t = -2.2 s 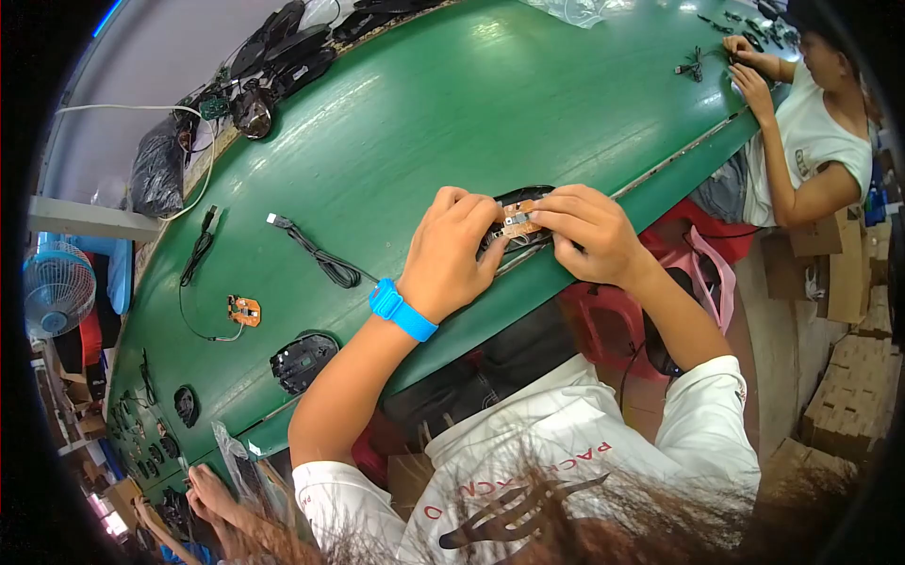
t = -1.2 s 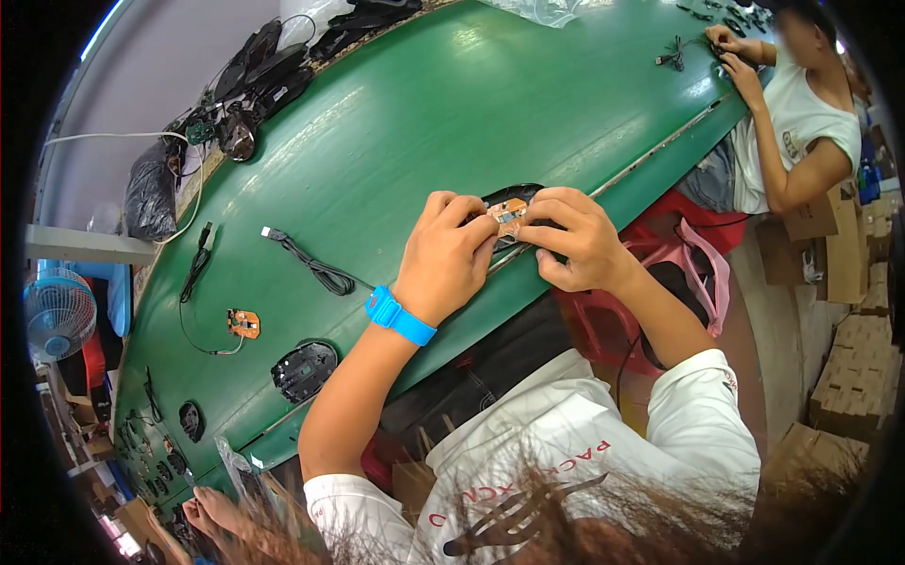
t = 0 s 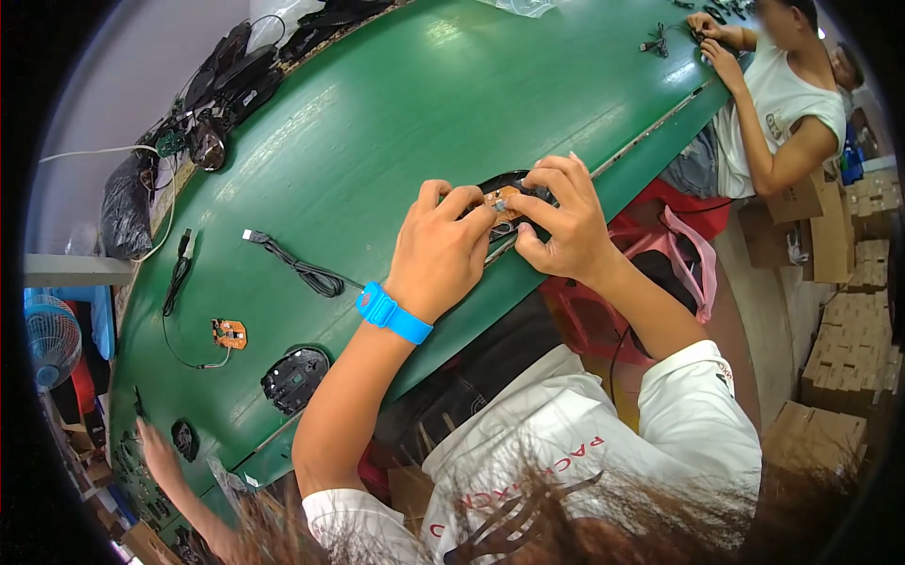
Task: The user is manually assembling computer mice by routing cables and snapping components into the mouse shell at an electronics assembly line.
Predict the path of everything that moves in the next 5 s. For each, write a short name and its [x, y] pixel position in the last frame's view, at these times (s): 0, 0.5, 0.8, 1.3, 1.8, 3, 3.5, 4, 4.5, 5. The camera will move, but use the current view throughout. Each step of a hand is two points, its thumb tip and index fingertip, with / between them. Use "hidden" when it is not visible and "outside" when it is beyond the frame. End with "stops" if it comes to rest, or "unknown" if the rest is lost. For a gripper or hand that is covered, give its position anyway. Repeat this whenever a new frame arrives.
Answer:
black mouse bottom shell: [503, 185] [519, 186] [521, 183] [525, 179] [531, 174] [540, 164] [551, 161] [554, 160] [547, 168] [546, 165]
orange circuit board with USB cable: [502, 205] [510, 201] [515, 198] [521, 194] [529, 189] [539, 181] [546, 174] [552, 173] [546, 172] [540, 172]
left hand: [481, 230]/[490, 219] [487, 225]/[493, 216] [491, 223]/[497, 213] [500, 217]/[506, 207] [507, 214]/[513, 199] [519, 204]/[525, 191] [526, 197]/[530, 184] [533, 192]/[535, 181] [498, 197]/[507, 176] [500, 199]/[495, 191]
right hand: [529, 224]/[515, 200] [548, 212]/[540, 200] [545, 211]/[548, 209] [553, 209]/[549, 198] [557, 215]/[545, 200] [562, 194]/[547, 171] [574, 186]/[566, 166] [577, 185]/[568, 159] [569, 192]/[557, 177] [560, 195]/[551, 182]

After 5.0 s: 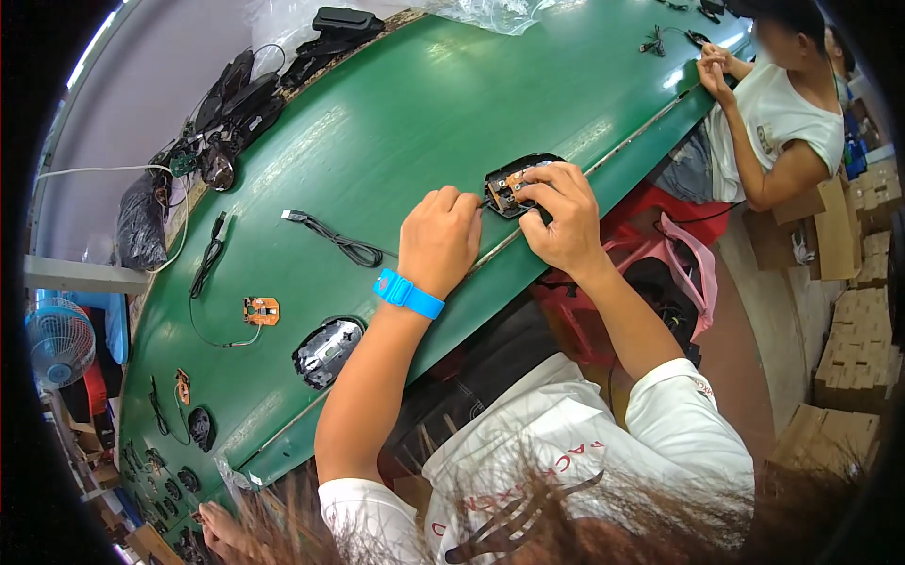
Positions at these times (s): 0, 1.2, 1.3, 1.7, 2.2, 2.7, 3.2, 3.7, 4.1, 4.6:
black mouse bottom shell: [520, 181] [540, 166] [544, 163] [561, 157] [554, 158] [547, 159] [549, 156] [552, 154] stops
orange circuit board with USB cable: [515, 188] [535, 172] [539, 169] [559, 157] [551, 160] [545, 160] [544, 158] [548, 159] stops
left hand: [478, 216]/[474, 207] [494, 201]/[486, 199] [493, 203]/[488, 197] [506, 207]/[520, 177] [495, 230]/[516, 199] [488, 230]/[511, 196] [504, 209]/[519, 180] [519, 196]/[522, 184] stops
right hand: [534, 209]/[526, 197] [549, 218]/[536, 189] [550, 216]/[538, 186] [587, 188]/[571, 153] [583, 207]/[572, 183] [574, 208]/[564, 184] [562, 205]/[553, 186] [560, 199]/[551, 182] [559, 197]/[551, 184] [571, 198]/[563, 175]

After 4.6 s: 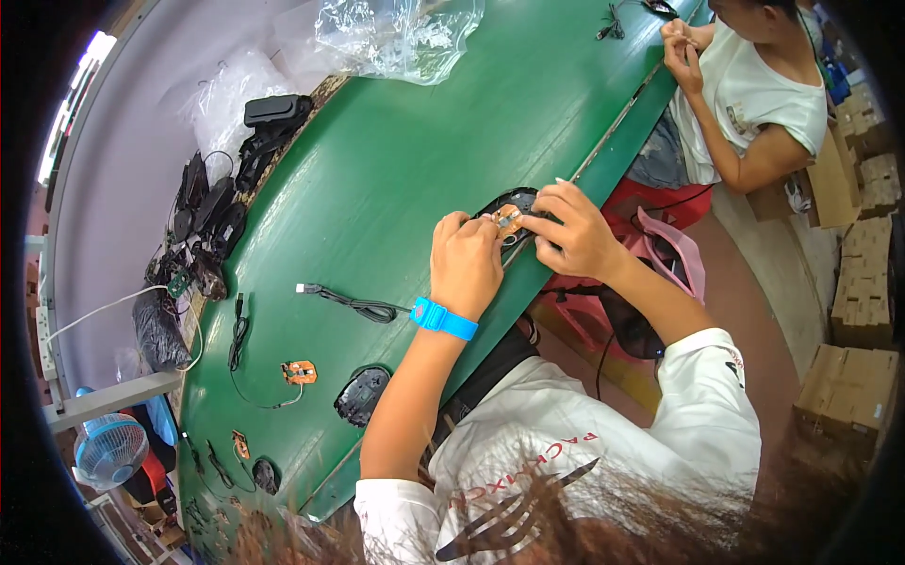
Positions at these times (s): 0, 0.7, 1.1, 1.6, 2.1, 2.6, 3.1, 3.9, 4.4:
black mouse bottom shell: [511, 213] [523, 211] [534, 203] [519, 209] [505, 206] stops
orange circuit board with USB cable: [506, 220] [520, 214] [529, 204] [515, 212] [498, 212] stops
black mouse bottom shell: [363, 394] [363, 394] [363, 394] [363, 394] [377, 389] [369, 385] [361, 388] [352, 401] [346, 409]
left hand: [494, 239]/[493, 229] [505, 225]/[500, 218] [508, 211]/[505, 189] [494, 297]/[489, 259] [406, 402]/[356, 382] [411, 397]/[362, 375] [405, 395]/[358, 375] unknown
right hand: [541, 235]/[528, 216] [537, 230]/[524, 185] [540, 219]/[528, 174] [550, 219]/[537, 173] [481, 64]/[469, 46] [440, 42]/[440, 32] [448, 40]/[450, 32] [393, 325]/[363, 319] [388, 374]/[377, 373]

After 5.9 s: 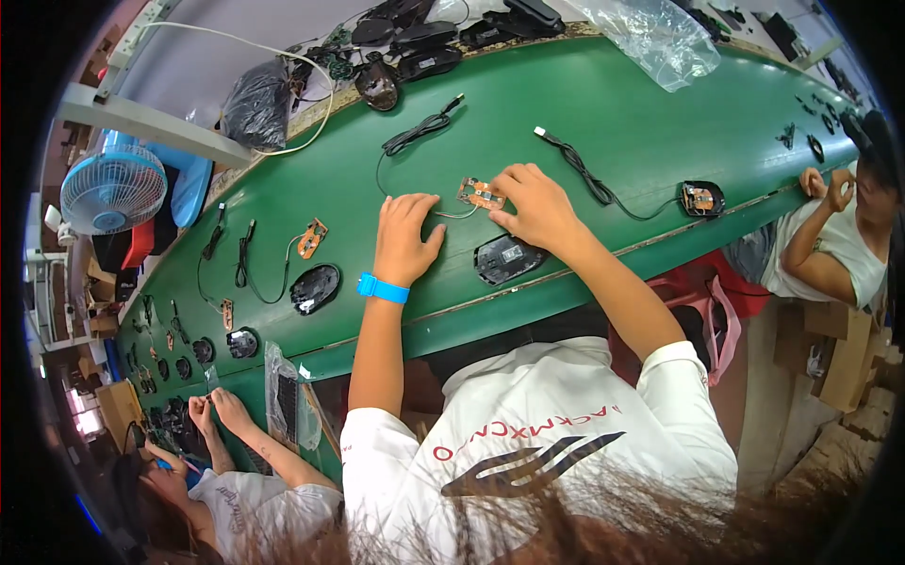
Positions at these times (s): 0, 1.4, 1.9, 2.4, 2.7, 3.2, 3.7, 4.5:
orange circuit board with USB cable: [482, 195] [534, 247] stops
left hand: [440, 226]/[437, 200] [480, 273]/[476, 274] [489, 274]/[481, 279] [492, 275]/[482, 280] [494, 272]/[485, 278] [495, 271]/[488, 276] [497, 268]/[488, 275] [508, 286]/[510, 263]

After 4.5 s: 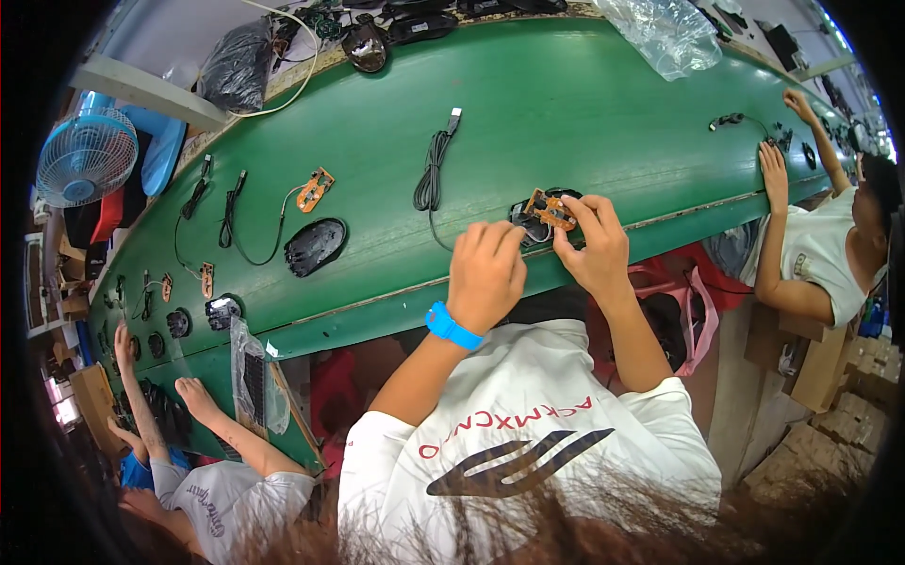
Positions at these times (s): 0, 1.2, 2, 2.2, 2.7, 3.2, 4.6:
black mouse bottom shell: [539, 219] [541, 218] [541, 221] [543, 221] [557, 218] [563, 221] [566, 219]
left hand: [514, 255]/[519, 231] [526, 270]/[537, 234] [514, 277]/[530, 245] [517, 279]/[530, 246] [521, 248]/[540, 226] [533, 239]/[542, 228] [538, 238]/[545, 230]
right hand: [563, 229]/[567, 196] [571, 225]/[547, 222] [572, 232]/[547, 227] [572, 238]/[546, 228] [568, 254]/[550, 231] [573, 254]/[560, 230] [566, 255]/[564, 240]

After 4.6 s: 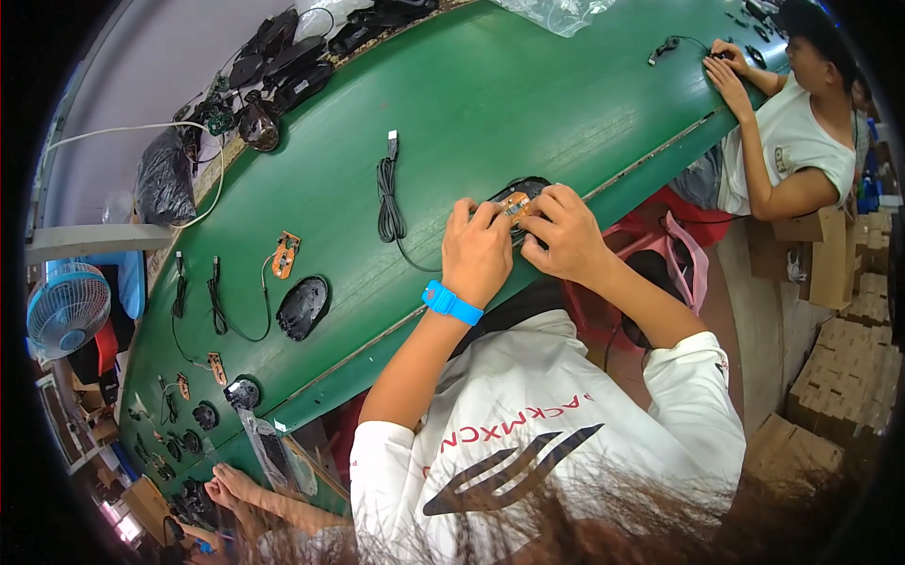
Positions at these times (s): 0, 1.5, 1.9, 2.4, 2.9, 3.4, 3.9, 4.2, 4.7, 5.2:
black mouse bottom shell: [519, 205] [520, 200] [520, 179] stops
orange circuit board with USB cable: [515, 206] [517, 202] [513, 184] stops
black mouse bottom shell: [303, 307] [303, 307] [303, 307] [303, 307] [303, 307] [303, 307] [303, 307] [306, 306] [326, 310] [329, 315]
small clear plastic lens: hidden hidden hidden hidden hidden hidden hidden [484, 135] [411, 281] [415, 283]
left hand: [503, 231]/[506, 222] [510, 233]/[510, 213] [504, 212]/[508, 190] [465, 259]/[470, 227] [343, 328]/[318, 313] unknown
right hand: [534, 237]/[527, 224] [556, 220]/[555, 188] [556, 217]/[559, 181] [556, 213]/[558, 180] [594, 42]/[596, 21] [543, 18]/[543, 12] [572, 18]/[572, 20] [497, 130]/[497, 126] [420, 287]/[410, 275] [422, 279]/[405, 271]

